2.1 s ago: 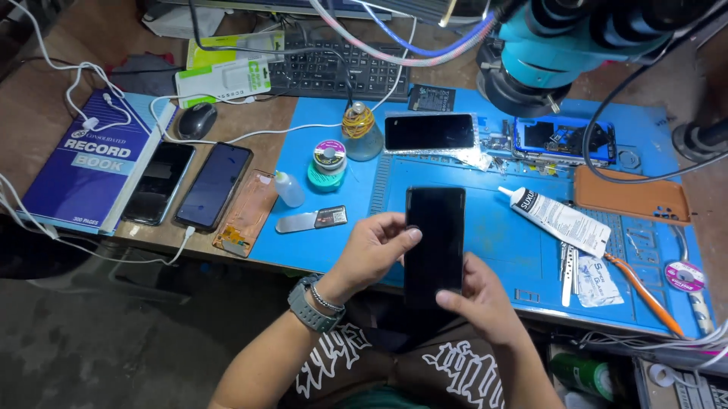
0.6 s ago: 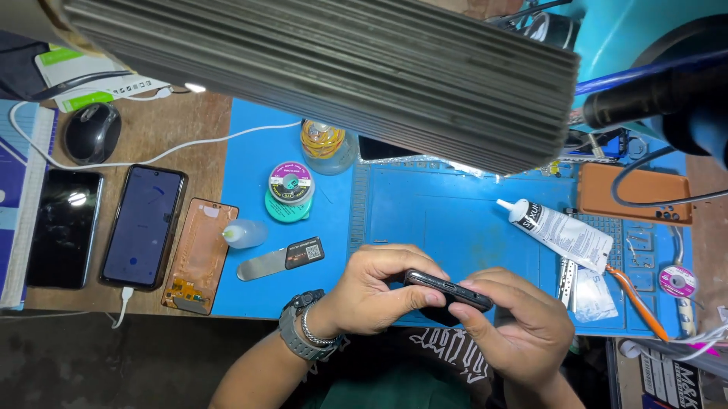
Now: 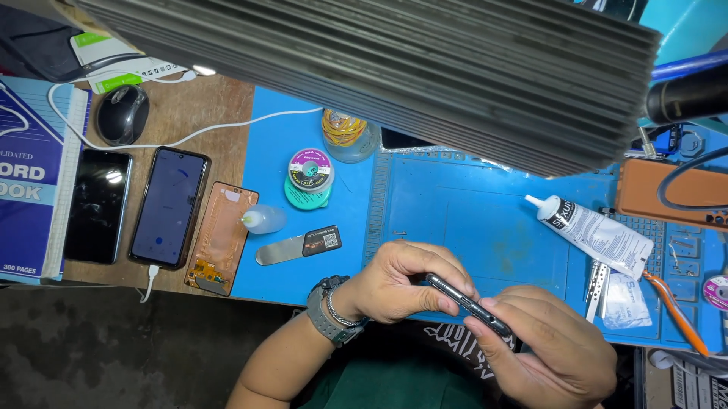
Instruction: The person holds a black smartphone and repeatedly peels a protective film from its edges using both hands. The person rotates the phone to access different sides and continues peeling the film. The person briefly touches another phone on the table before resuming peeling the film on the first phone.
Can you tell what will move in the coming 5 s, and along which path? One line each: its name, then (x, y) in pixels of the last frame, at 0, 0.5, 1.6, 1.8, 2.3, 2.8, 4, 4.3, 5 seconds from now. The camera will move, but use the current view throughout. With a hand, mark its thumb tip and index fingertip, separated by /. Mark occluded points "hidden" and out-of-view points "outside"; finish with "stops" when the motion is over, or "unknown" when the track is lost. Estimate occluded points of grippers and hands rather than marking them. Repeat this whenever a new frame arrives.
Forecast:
black smartphone: (469, 309) (458, 297) (450, 328) (451, 326) (453, 323) (460, 324) (445, 280) (445, 284) (447, 297)
left hand: (456, 310)/(468, 291) (456, 309)/(462, 287) (405, 320)/(407, 292) (404, 314)/(405, 290) (407, 307)/(410, 290) (417, 316)/(418, 297) (364, 260)/(399, 265) (365, 268)/(398, 268) (389, 296)/(411, 274)
right hand: (467, 315)/(483, 304) (461, 308)/(475, 290) (481, 351)/(489, 337) (481, 350)/(487, 338) (488, 341)/(488, 332) (493, 334)/(492, 323) (496, 280)/(485, 276) (496, 279)/(484, 273) (486, 281)/(473, 279)

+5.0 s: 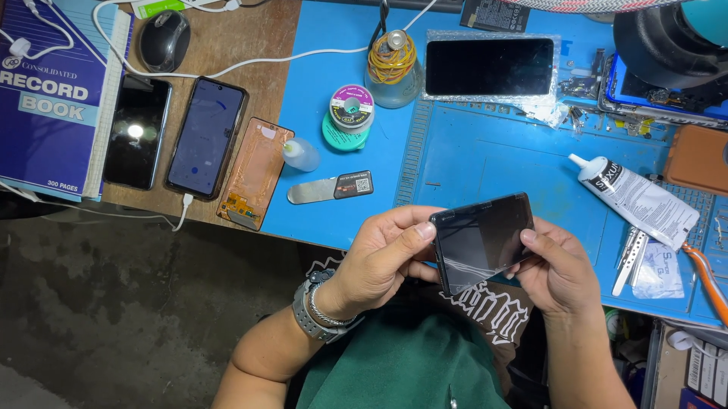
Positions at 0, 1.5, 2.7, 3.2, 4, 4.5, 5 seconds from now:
black smartphone: (483, 242) (490, 235) (491, 236) (492, 238) (497, 241) (501, 245) (502, 246)
left hand: (430, 228)/(451, 213) (439, 274)/(452, 205) (439, 281)/(453, 208) (441, 283)/(454, 210) (437, 265)/(429, 247) (433, 267)/(423, 256) (429, 267)/(429, 265)
right hand: (522, 233)/(507, 232) (532, 241)/(521, 234) (532, 244)/(521, 238) (533, 244)/(522, 235) (532, 279)/(529, 234) (536, 285)/(534, 237) (538, 288)/(538, 242)

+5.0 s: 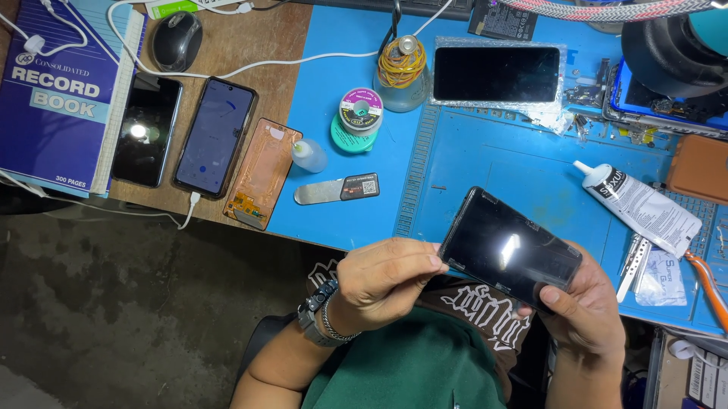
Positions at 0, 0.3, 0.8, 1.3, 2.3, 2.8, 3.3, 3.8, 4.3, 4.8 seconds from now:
black smartphone: (510, 249) (514, 252) (510, 251) (513, 257) (513, 266) (504, 249) (500, 254) (476, 258) (477, 246) (465, 240)
left hand: (438, 267)/(439, 265) (445, 272)/(443, 257) (447, 275)/(431, 259) (433, 281)/(435, 270) (431, 321)/(429, 318) (424, 279)/(428, 279) (415, 227)/(415, 223) (432, 240)/(439, 218) (432, 238)/(436, 216) (442, 249)/(445, 229)
right hand: (544, 291)/(543, 246) (548, 294)/(545, 248) (543, 292)/(540, 247) (546, 299)/(546, 253) (522, 296)/(533, 297) (522, 291)/(522, 292) (544, 280)/(545, 239) (546, 267)/(518, 227) (556, 249)/(515, 220) (473, 232)/(476, 211)

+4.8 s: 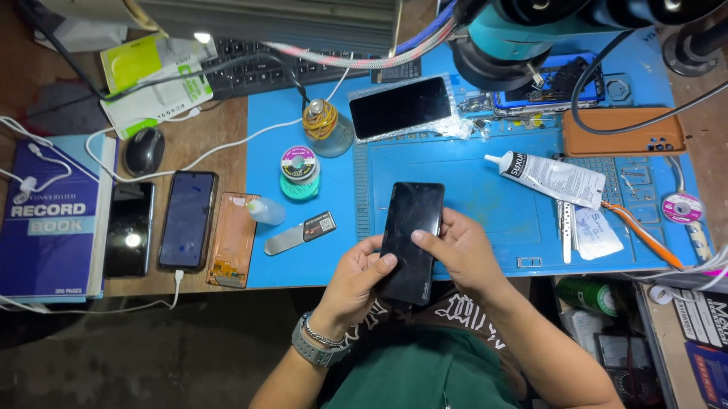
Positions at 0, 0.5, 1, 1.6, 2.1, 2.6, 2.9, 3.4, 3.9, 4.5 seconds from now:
black smartphone: (411, 242) (403, 248) (407, 272) (430, 279) (442, 260) (447, 249) (448, 253) (438, 255) (437, 265) (416, 264)
left hand: (394, 255)/(397, 239) (397, 262)/(402, 244) (404, 277)/(399, 266) (419, 290)/(416, 283) (431, 263)/(432, 249) (440, 244)/(443, 240) (442, 243)/(446, 241) (438, 236)/(436, 235) (443, 242)/(447, 237) (442, 231)/(444, 228)
right hand: (410, 232)/(411, 215) (419, 238)/(408, 219) (420, 278)/(411, 267) (439, 286)/(441, 266) (447, 269)/(449, 248) (453, 260)/(452, 245) (453, 263)/(455, 247) (454, 271)/(449, 250) (449, 288)/(458, 259) (445, 282)/(444, 253)

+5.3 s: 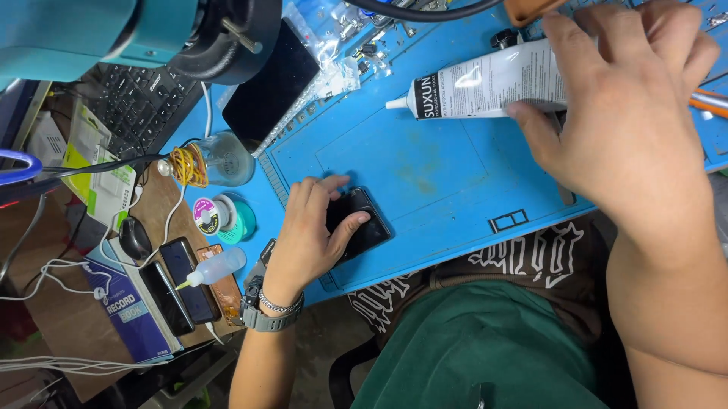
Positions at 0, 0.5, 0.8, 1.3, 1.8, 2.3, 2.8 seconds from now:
black smartphone: (347, 229) (334, 236) (334, 236) (334, 236) (343, 251) (341, 269) (356, 254)
white glue tube with black label: (500, 83) (487, 176) (476, 296) (546, 317) (558, 309) (549, 305) (559, 304)
left hand: (364, 219)/(347, 183) (339, 245)/(325, 211) (387, 336)/(379, 286) (410, 328)/(383, 274) (382, 277)/(351, 216) (378, 295)/(352, 243) (393, 281)/(373, 227)
right hand: (518, 112)/(553, 21) (502, 198)/(515, 178) (496, 310)/(496, 254) (511, 326)/(492, 301) (519, 315)/(503, 290) (516, 310)/(500, 289) (524, 304)/(509, 285)

